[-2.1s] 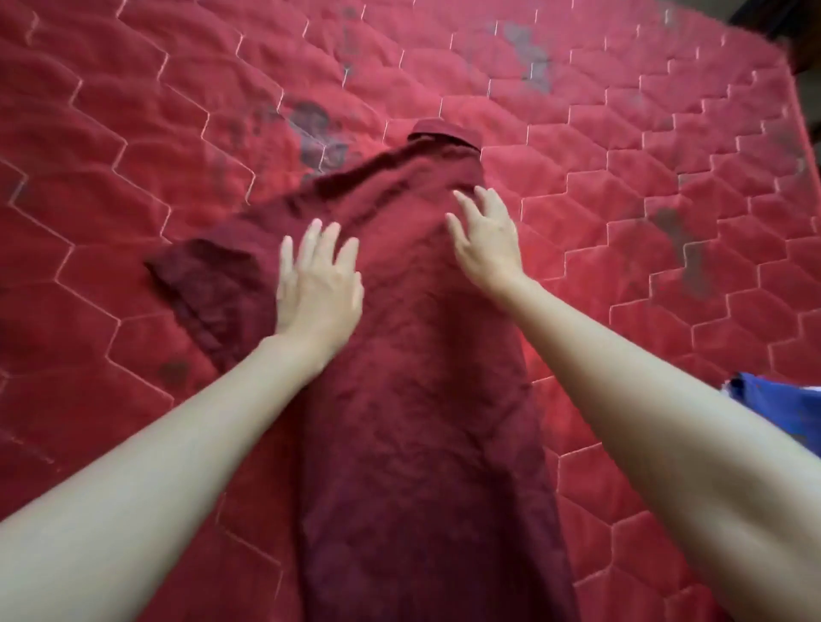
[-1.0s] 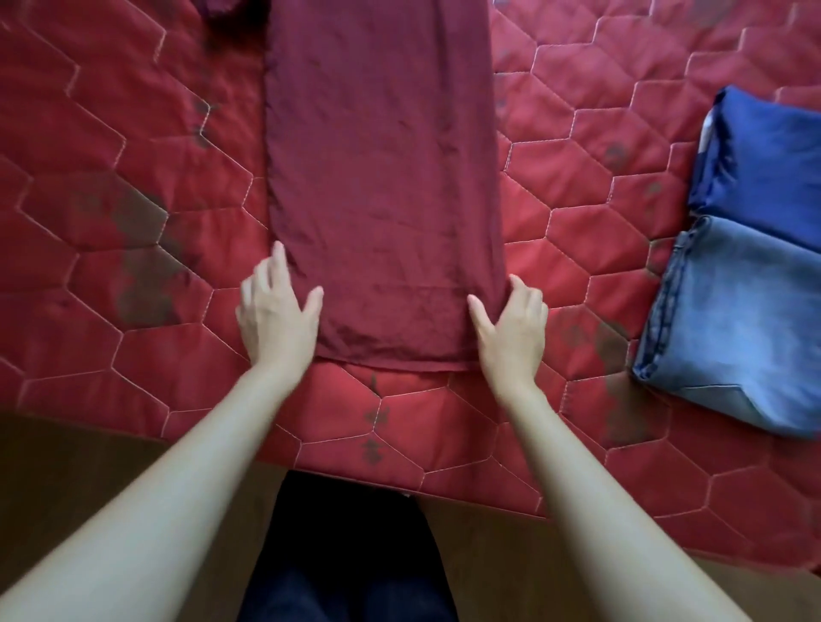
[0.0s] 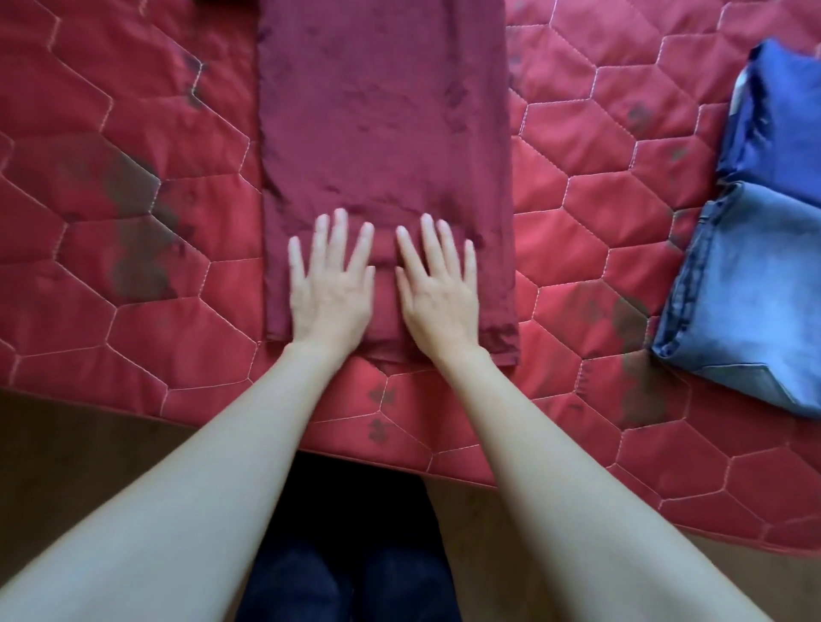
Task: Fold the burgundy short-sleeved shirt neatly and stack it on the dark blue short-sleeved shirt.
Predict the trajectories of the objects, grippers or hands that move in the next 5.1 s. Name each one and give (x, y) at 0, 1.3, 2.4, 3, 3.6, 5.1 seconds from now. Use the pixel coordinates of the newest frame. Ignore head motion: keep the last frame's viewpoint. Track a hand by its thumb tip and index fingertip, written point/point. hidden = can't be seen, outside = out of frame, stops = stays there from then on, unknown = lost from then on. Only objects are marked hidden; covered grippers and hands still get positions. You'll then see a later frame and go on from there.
burgundy short-sleeved shirt: (382, 77) (380, 123) (371, 16) outside (380, 45) (385, 48)
left hand: (363, 273)/(358, 232) outside outside outside (326, 5)/outside (360, 161)/(367, 118)
right hand: (406, 272)/(408, 234) outside (203, 5)/outside outside outside (400, 133)/(407, 96)

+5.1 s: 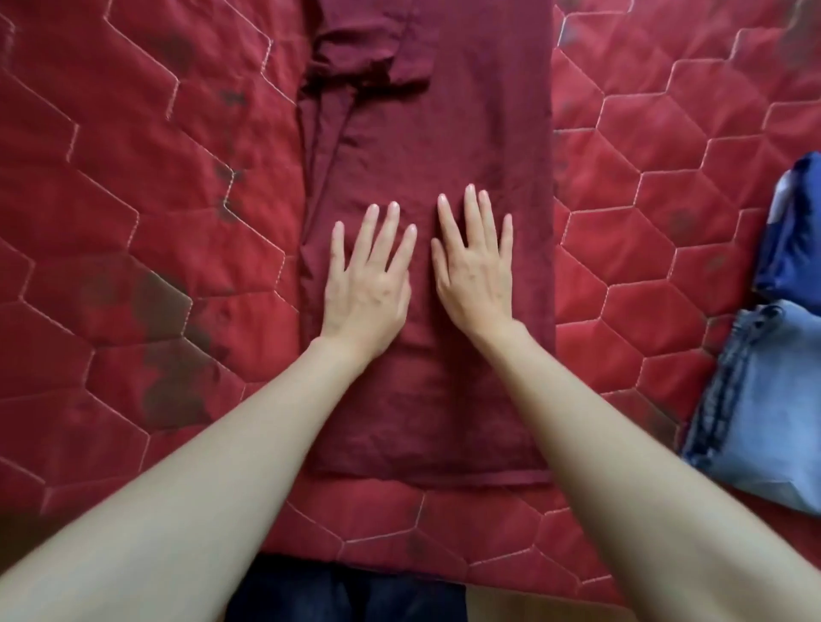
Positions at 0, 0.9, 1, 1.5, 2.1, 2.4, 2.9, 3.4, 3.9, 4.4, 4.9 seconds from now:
burgundy short-sleeved shirt: (430, 160) (439, 238) (440, 241) (425, 531) (412, 221) (412, 213) (413, 177) (406, 179) (407, 179) (410, 164) (402, 169)
left hand: (400, 274)/(407, 227) (342, 426)/(369, 408) (334, 422)/(359, 418) outside (301, 41)/(290, 8) (309, 52)/(272, 30) (325, 29)/outside (328, 141)/(305, 104) (306, 31)/(290, 18) (377, 157)/(379, 111) (336, 240)/(314, 196)
right hand: (440, 242)/(447, 201) (522, 437)/(503, 395) (523, 426)/(508, 409) outside (541, 32)/(554, 3) (532, 35)/(570, 20) outside/(551, 1) (474, 168)/(496, 125) (483, 172)/(513, 126) (460, 175)/(468, 127) (506, 244)/(533, 209)

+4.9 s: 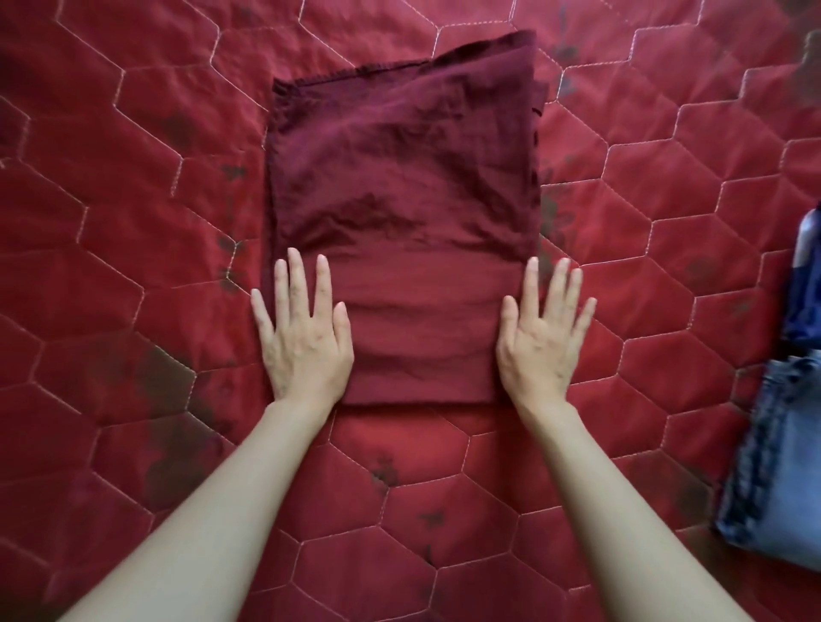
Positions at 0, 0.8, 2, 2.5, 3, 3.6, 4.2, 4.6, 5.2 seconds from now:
burgundy short-sleeved shirt: (403, 231) (405, 240) (400, 243) (393, 380) (395, 377) (409, 342) (406, 340) (399, 339) (402, 390)
left hand: (339, 306)/(315, 262) (328, 132)/(308, 78) (291, 373)/(323, 355) (207, 507)/(235, 491) (236, 332)/(230, 313) (281, 275)/(276, 252) (336, 333)/(327, 287) (307, 333)/(260, 289) (316, 398)/(301, 348)
right hand: (513, 301)/(539, 264) (530, 120)/(557, 74) (524, 375)/(504, 358) (586, 509)/(593, 488) (562, 324)/(567, 319) (526, 256)/(527, 258) (486, 323)/(501, 279) (488, 337)/(533, 290) (485, 408)/(525, 356)

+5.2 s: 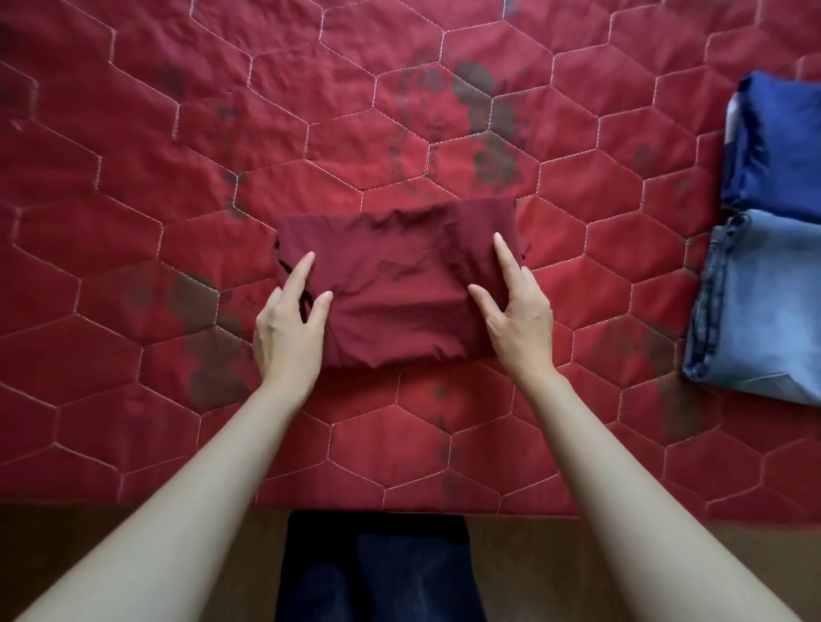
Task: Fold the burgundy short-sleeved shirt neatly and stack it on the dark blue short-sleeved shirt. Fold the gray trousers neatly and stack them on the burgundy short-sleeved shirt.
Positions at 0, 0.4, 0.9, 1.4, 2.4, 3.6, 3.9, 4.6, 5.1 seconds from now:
burgundy short-sleeved shirt: (400, 285) (565, 316) outside outside outside outside stops
left hand: (328, 292)/(309, 251) (443, 288)/(433, 237) (816, 133)/outside (818, 120)/(808, 83) (818, 138)/outside (544, 361)/(522, 330) (334, 422)/(317, 385) outside outside
right hand: (473, 285)/(500, 233) (594, 313)/(642, 263) outside outside (815, 153)/outside (647, 361)/(647, 332) (472, 401)/(477, 364) outside outside

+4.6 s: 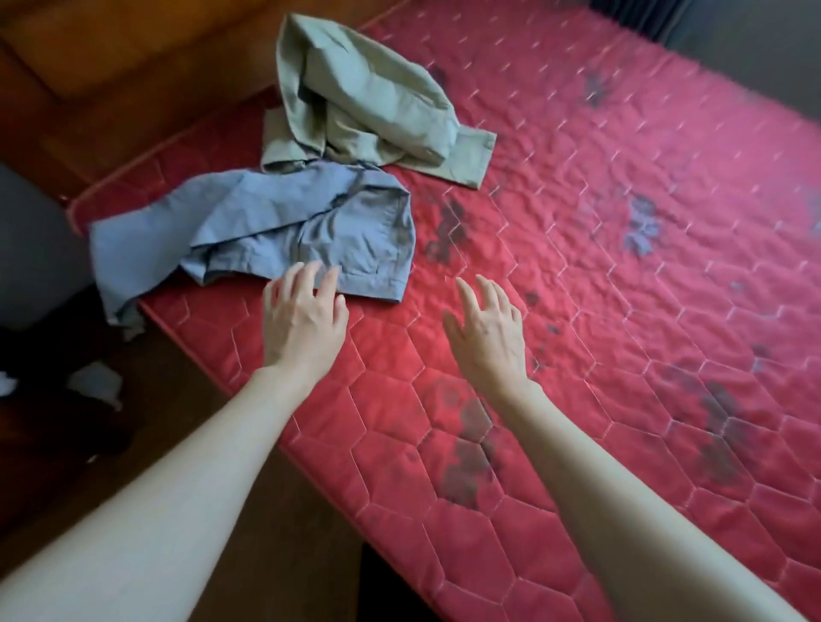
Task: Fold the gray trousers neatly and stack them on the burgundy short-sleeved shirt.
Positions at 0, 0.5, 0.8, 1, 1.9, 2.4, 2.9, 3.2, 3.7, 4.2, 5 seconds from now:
gray trousers: (282, 228) (282, 228) (291, 238) (288, 238) (416, 281) outside outside hidden hidden hidden outside
left hand: (334, 298)/(328, 271) (277, 300)/(275, 267) (230, 279)/(252, 248) (231, 257)/(247, 247) (164, 253)/(174, 213) unknown
right hand: (449, 311)/(462, 277) (381, 303)/(385, 274) (392, 304)/(376, 272) (395, 281)/(383, 276) outside unknown

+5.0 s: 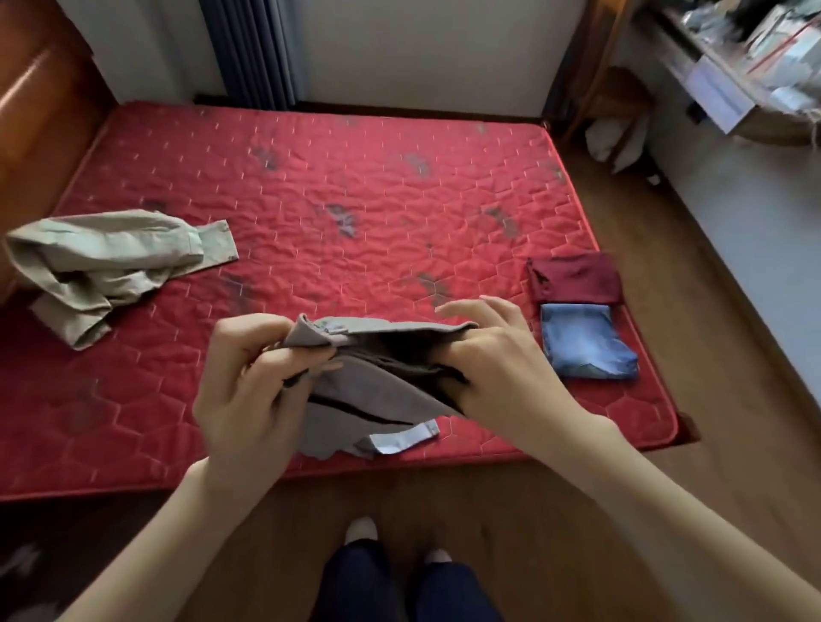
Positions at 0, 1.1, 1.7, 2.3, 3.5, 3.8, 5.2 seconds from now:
gray trousers: (372, 391) (387, 330) (392, 332) (406, 321) outside (510, 137) (395, 140)
left hand: (314, 341)/(316, 337) (384, 213)/(372, 210) (378, 196)/(378, 190) (385, 112)/(389, 95) outside unknown
right hand: (440, 378)/(434, 372) (513, 208)/(528, 218) (440, 176)/(442, 174) (467, 128)/(467, 133) unknown

